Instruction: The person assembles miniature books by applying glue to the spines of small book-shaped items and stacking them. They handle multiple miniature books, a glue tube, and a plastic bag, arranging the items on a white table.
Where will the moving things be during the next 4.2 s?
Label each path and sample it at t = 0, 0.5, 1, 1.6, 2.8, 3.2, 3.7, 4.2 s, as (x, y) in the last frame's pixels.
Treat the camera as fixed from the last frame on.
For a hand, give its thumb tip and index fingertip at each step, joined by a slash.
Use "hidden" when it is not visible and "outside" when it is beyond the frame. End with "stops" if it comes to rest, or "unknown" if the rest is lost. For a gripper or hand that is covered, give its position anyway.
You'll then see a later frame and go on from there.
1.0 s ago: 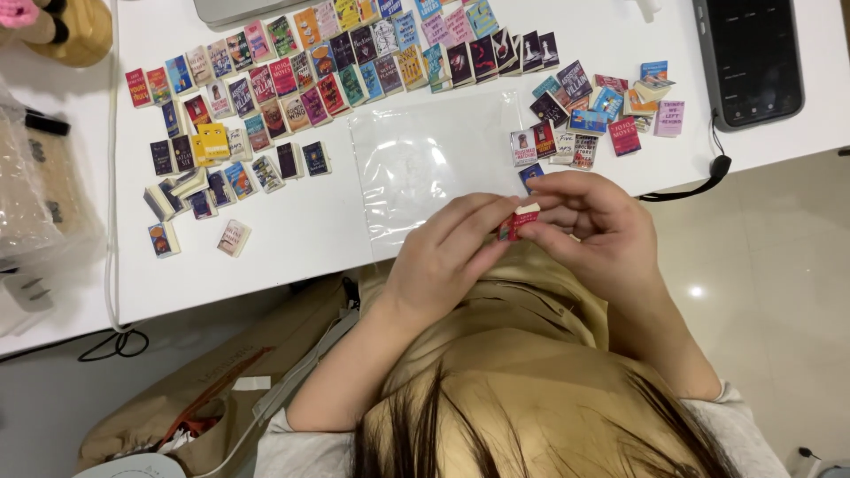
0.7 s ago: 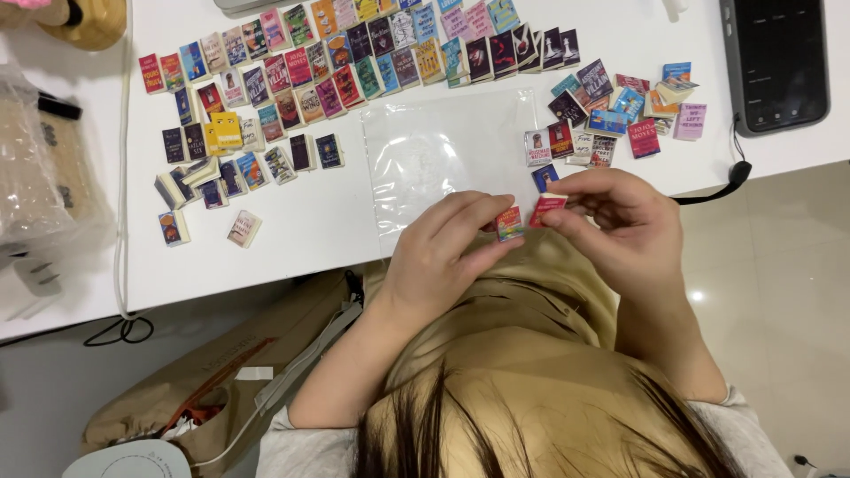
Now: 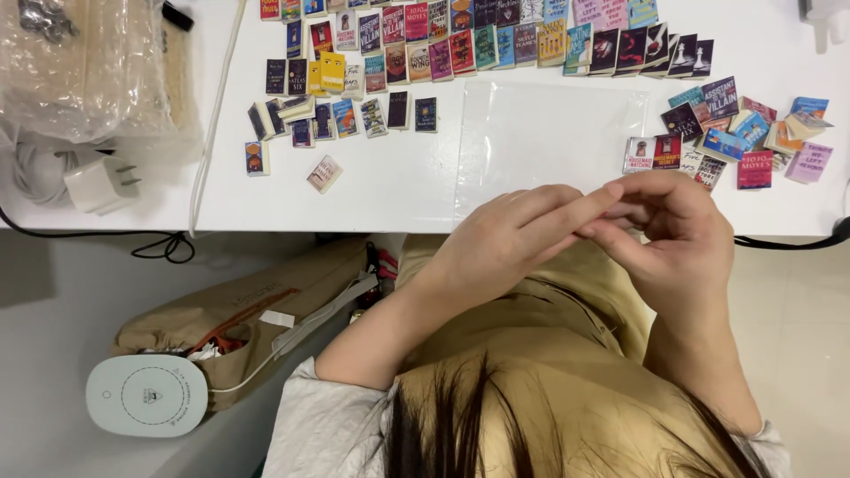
red miniature book: (600, 194) (569, 170) (559, 143) (546, 166) (548, 157) (560, 160) (551, 153) (543, 147)
orange and green miniature book: hidden hidden hidden (528, 146) (522, 155) (534, 163) (529, 161) (541, 180)
white and pink miniature book: (639, 155) (639, 155) (635, 158) (598, 157) hidden hidden hidden hidden
left hand: (579, 236)/(610, 193) (575, 169)/(589, 148) (561, 159)/(573, 128) (523, 142)/(538, 117) (524, 163)/(511, 143) (529, 164)/(524, 152) (523, 174)/(513, 110) (521, 174)/(528, 115)
right hand: (586, 224)/(619, 190) (580, 220)/(627, 157) (617, 177)/(633, 135) (579, 168)/(604, 134) (544, 165)/(550, 137) (566, 159)/(570, 138) (552, 162)/(554, 130) (538, 189)/(544, 159)

